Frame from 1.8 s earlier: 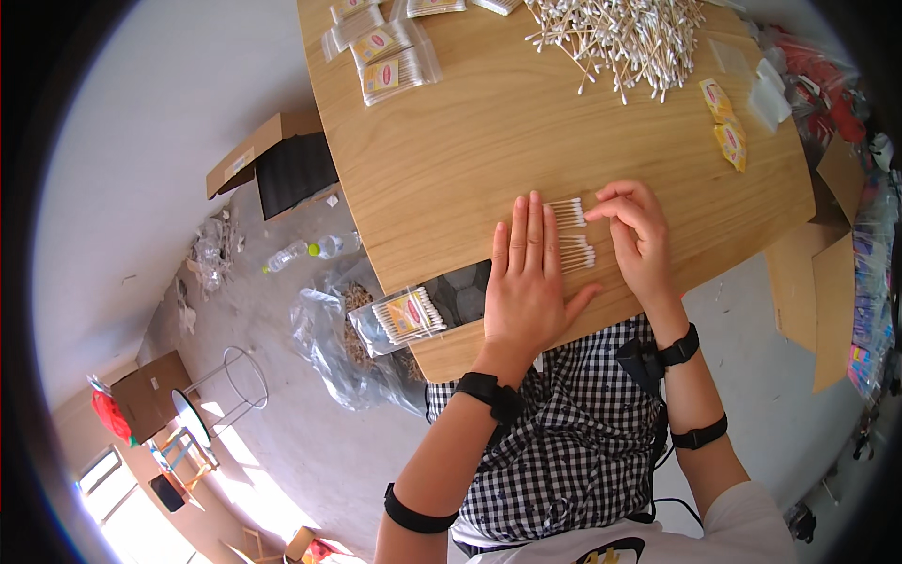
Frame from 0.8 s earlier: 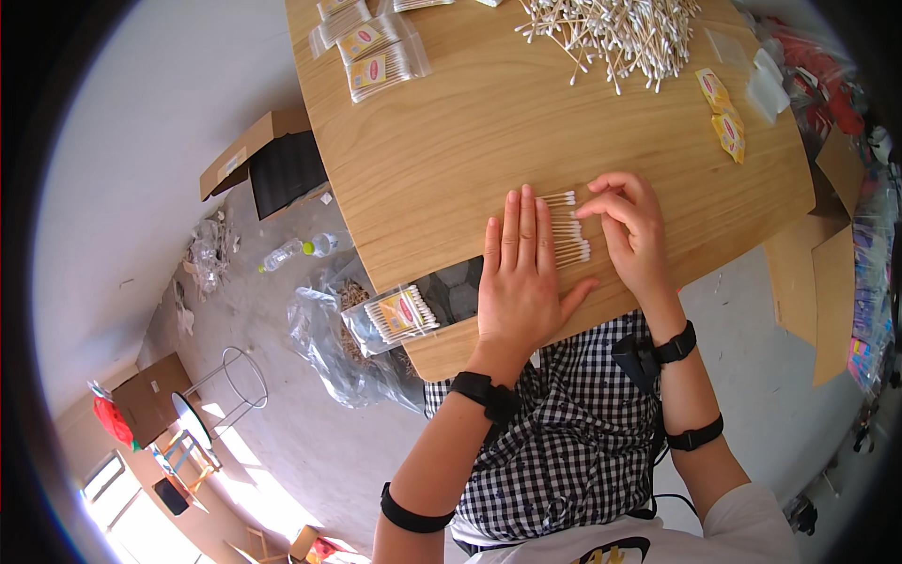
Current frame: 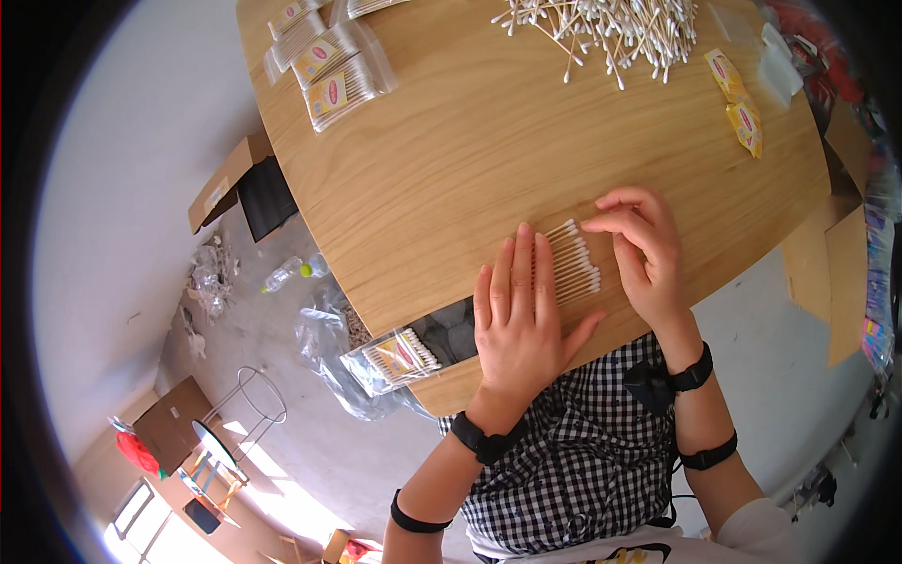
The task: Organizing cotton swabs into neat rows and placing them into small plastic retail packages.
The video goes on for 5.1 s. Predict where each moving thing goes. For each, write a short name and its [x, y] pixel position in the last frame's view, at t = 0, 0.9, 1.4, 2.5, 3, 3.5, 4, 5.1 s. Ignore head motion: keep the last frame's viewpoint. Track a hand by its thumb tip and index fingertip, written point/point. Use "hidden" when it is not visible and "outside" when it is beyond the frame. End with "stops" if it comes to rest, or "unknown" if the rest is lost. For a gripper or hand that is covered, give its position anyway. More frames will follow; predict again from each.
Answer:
row of cotton swabs: [567, 262] [566, 268] [549, 277] [549, 277] [549, 266] [543, 267] [553, 251] [562, 255]
single cotton swab: hidden [605, 247] [719, 294] hidden hidden hidden hidden hidden
left hand: [600, 312]/[535, 239] [607, 319]/[533, 244] [511, 342]/[437, 286] [524, 334]/[455, 262] [603, 377]/[565, 305] unknown
right hand: [615, 234]/[593, 227] [647, 249]/[659, 247] [748, 313]/[750, 306] [634, 275]/[623, 211] [583, 292]/[589, 289] [583, 286]/[589, 279] [747, 313]/[753, 311] [611, 259]/[603, 269]

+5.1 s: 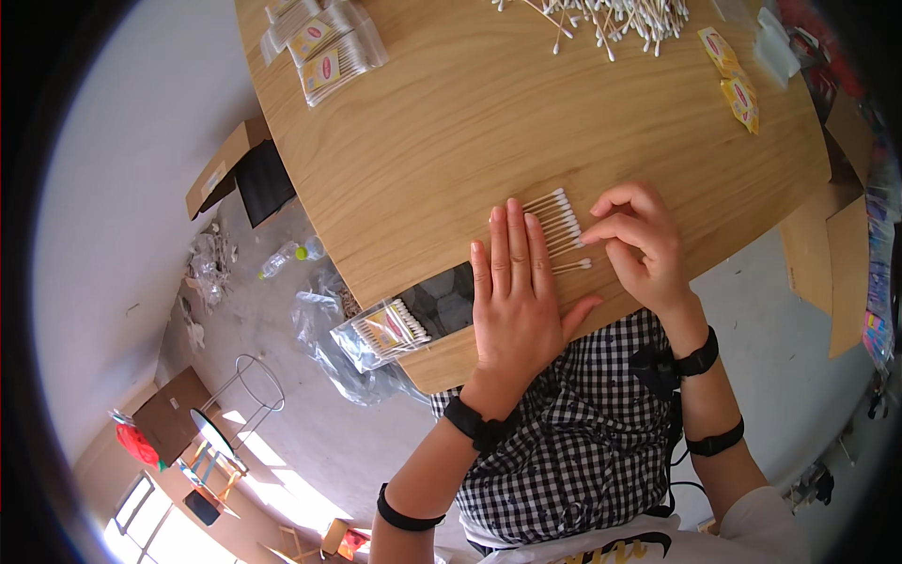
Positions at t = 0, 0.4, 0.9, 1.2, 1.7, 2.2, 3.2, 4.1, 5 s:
row of cotton swabs: [555, 228] [554, 230] [555, 232] [556, 234] [559, 239] [556, 258] [500, 278] [485, 278] hidden
clear swab packet with yellow label: [381, 331] [381, 331] [381, 331] [381, 331] [381, 331] [381, 331] [381, 331] [386, 326] [419, 310]
right hand: [606, 232]/[598, 242] [609, 226]/[592, 230] [610, 225]/[584, 221] [610, 224]/[581, 211] [611, 220]/[576, 201] [589, 201]/[590, 138] [514, 219]/[472, 167] [494, 217]/[455, 170] [427, 254]/[398, 210]

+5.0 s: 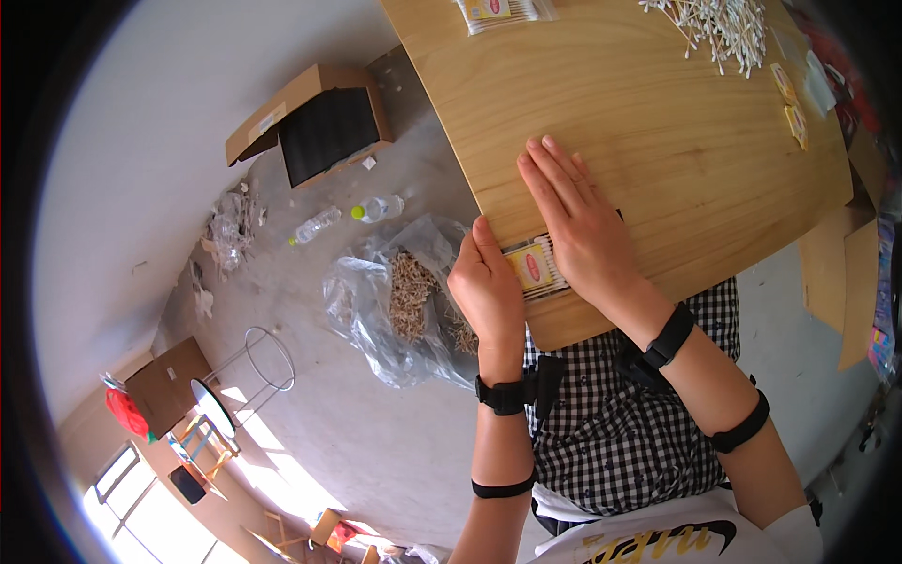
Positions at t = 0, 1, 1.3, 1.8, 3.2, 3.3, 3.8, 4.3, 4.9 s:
clear swab packet with yellow label: [528, 266] [522, 272] [534, 269] [513, 279] [526, 274] stops
bunch of cotton swabs: hidden hidden hidden hidden [686, 142] [687, 140] [659, 154] [641, 190] [639, 188]
left hand: [479, 219]/[494, 239] [502, 250]/[485, 248] [546, 302]/[517, 237] [567, 306]/[553, 250] [688, 180]/[684, 112] [688, 167]/[687, 117] [648, 165]/[657, 150] [625, 208]/[635, 191] [643, 248]/[649, 238]
right hand: [547, 210]/[529, 159] [613, 211]/[573, 151] [584, 244]/[557, 176] [732, 101]/[727, 60] [733, 169]/[719, 105] [720, 147]/[703, 93] [734, 125]/[730, 110] [673, 175]/[678, 171] [735, 186]/[742, 186]

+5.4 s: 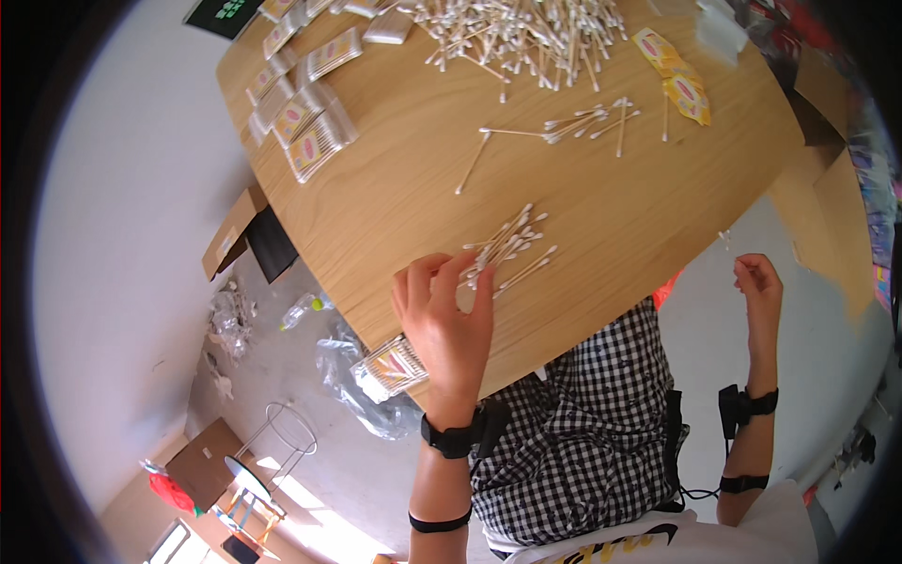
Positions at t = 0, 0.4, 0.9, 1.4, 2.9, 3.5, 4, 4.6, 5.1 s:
bunch of cotton swabs: [507, 245] [507, 245] [507, 245] [507, 245] [520, 236] [526, 261] [533, 268] [528, 272] [538, 267]
single cotton swab: hidden hidden [566, 344] [549, 334] hidden hidden hidden hidden hidden
left hand: [486, 272]/[474, 260] [478, 275]/[470, 268] [537, 366]/[536, 357] [539, 403]/[537, 399] [569, 257]/[482, 206] [570, 294]/[491, 242] [565, 291]/[493, 243] unknown
right hand: [739, 264]/[738, 264] [722, 276]/[723, 268] [564, 350]/[563, 346] [569, 327]/[573, 325] [558, 216]/[552, 212] [534, 237]/[519, 229] [544, 251]/[536, 246] [542, 255]/[532, 230] [609, 316]/[611, 309]

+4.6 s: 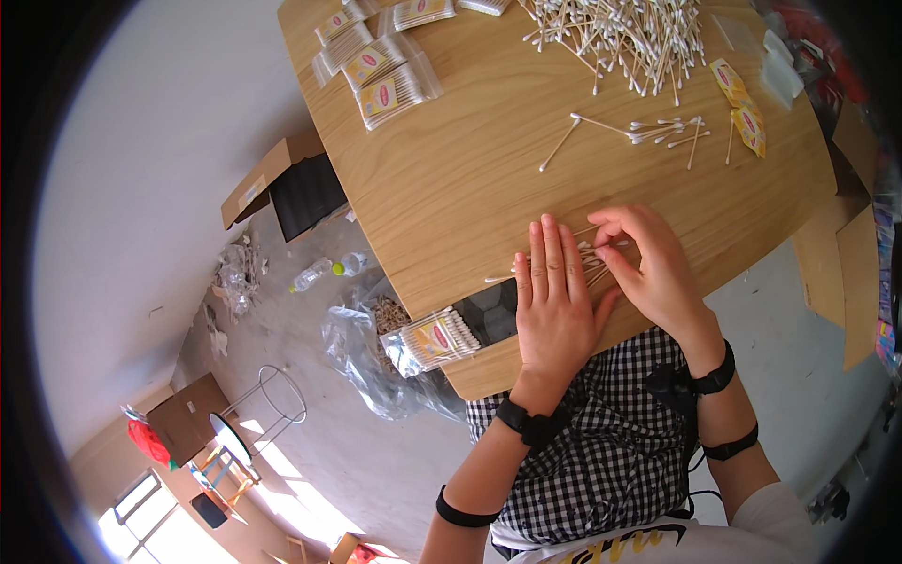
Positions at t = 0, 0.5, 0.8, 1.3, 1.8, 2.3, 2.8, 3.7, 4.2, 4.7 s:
single cotton swab: [603, 124] [603, 124] [603, 124] [603, 124] [603, 124] [603, 124] [563, 106] hidden hidden hidden
right hand: [606, 247]/[602, 220] [658, 317]/[660, 310] [629, 272]/[626, 255] [609, 249]/[606, 241] [685, 302]/[693, 302] [693, 267]/[679, 241] [586, 113]/[571, 104] [652, 232]/[642, 221] [623, 296]/[627, 283] [603, 297]/[612, 294]

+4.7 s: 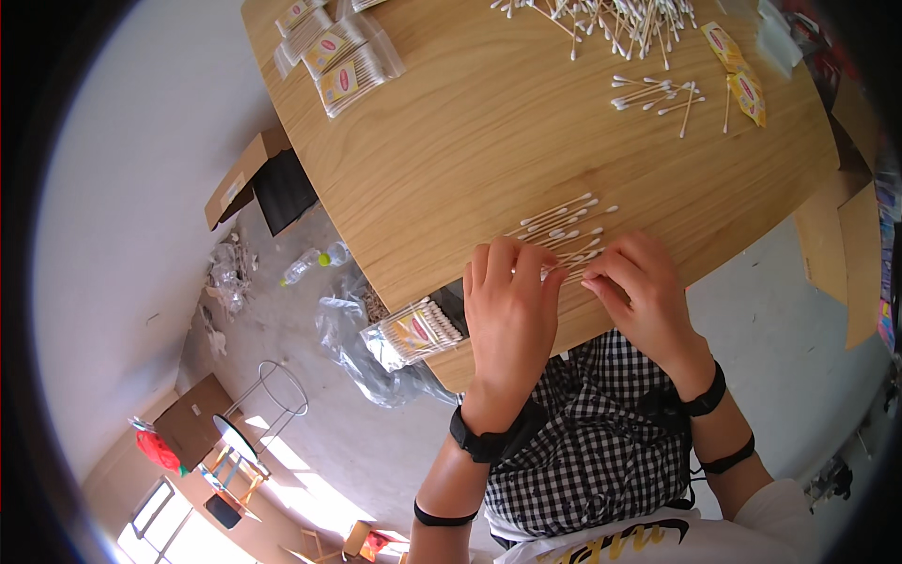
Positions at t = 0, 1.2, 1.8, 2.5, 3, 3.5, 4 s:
bunch of cotton swabs: [567, 234] [567, 234] [567, 234] [567, 234] [567, 234] [567, 234] [548, 224]
single cotton swab: hidden [511, 289] [511, 289] [516, 297] [602, 322] hidden hidden
left hand: [556, 271]/[548, 261] [554, 329]/[554, 322] [568, 318]/[565, 316] [493, 314]/[485, 314] [566, 335]/[569, 331] [536, 266]/[478, 221] [472, 211]/[448, 150]
right hand: [591, 280]/[600, 276] [600, 272]/[604, 270] [618, 298]/[620, 286] [585, 287]/[593, 286] [612, 327]/[618, 314] [611, 228]/[638, 166] [564, 183]/[546, 140]

